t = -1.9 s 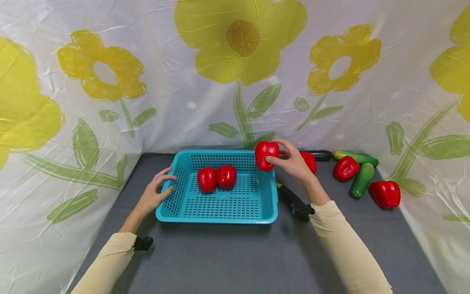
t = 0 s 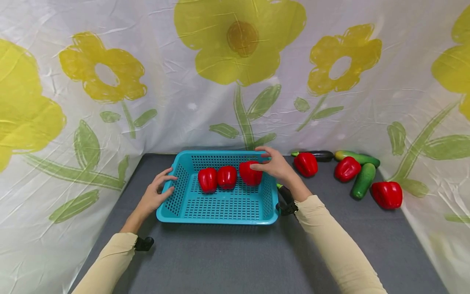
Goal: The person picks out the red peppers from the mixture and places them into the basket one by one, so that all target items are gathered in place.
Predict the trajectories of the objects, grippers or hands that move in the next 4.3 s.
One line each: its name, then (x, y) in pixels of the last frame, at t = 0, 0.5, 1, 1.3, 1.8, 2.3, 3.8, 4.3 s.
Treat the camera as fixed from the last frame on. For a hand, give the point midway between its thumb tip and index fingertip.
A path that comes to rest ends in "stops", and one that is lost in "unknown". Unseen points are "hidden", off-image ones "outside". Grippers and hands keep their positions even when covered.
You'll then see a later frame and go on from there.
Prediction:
red bell pepper: (250, 173) (249, 187) stops
right hand: (248, 157) (255, 154) (266, 154) (274, 157) (286, 162) (297, 164) (298, 159) (298, 159)

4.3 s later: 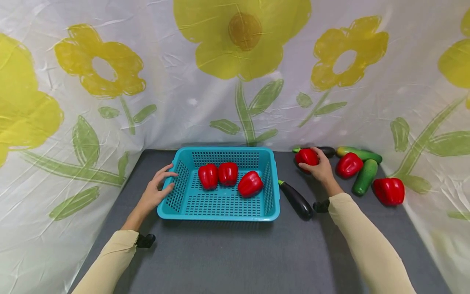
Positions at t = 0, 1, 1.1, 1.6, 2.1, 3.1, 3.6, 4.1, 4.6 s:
red bell pepper: (307, 159) (310, 158) (311, 159) (314, 163) (311, 164) (287, 155) (272, 151) (255, 151) (240, 154)
right hand: (299, 155) (305, 154) (306, 155) (312, 159) (307, 159) (283, 149) (268, 146) (252, 145) (236, 148)

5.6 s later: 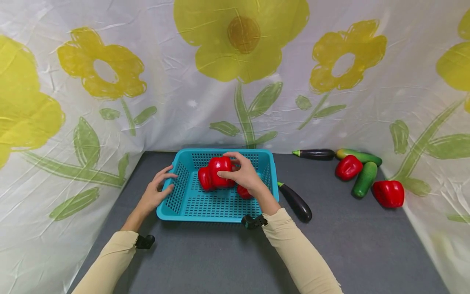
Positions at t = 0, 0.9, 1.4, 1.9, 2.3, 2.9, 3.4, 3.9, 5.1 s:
red bell pepper: (221, 171) (212, 186) (208, 194) (205, 200) (205, 202) stops
right hand: (216, 163) (208, 179) (205, 184) (203, 192) (202, 195) (206, 185) (214, 177) (236, 171) (305, 173)

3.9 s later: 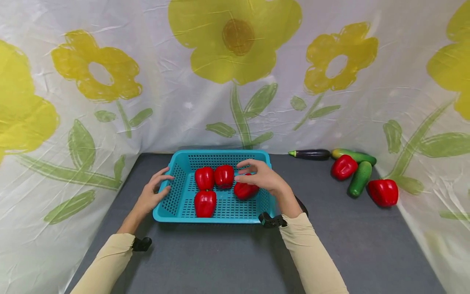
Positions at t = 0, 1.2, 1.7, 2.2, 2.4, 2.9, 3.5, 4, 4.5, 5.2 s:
right hand: (232, 172) (300, 173) (325, 171) (338, 165) (338, 163) (337, 162) (336, 158) (335, 161) stops

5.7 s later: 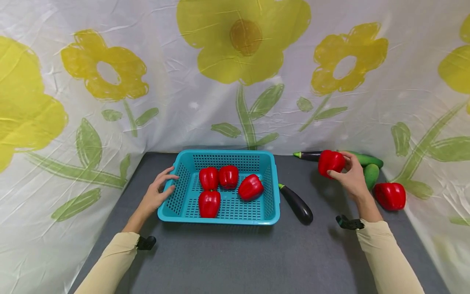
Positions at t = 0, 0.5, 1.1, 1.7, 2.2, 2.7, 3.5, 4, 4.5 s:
red bell pepper: (331, 163) (318, 160) (299, 161) (283, 161) (267, 167) (252, 174) (234, 183) (232, 188) (229, 192)
right hand: (327, 161) (313, 160) (298, 160) (280, 158) (263, 164) (248, 169) (231, 176) (228, 181) (226, 184)

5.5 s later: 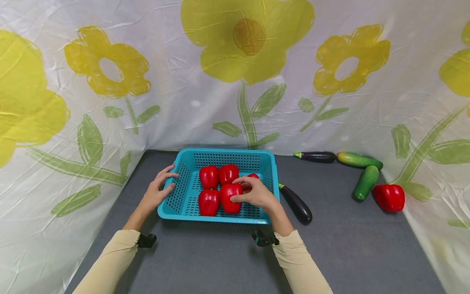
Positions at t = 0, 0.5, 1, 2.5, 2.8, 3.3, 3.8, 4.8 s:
right hand: (227, 190) (230, 188) (238, 183) (240, 177) (240, 177) (238, 174) stops

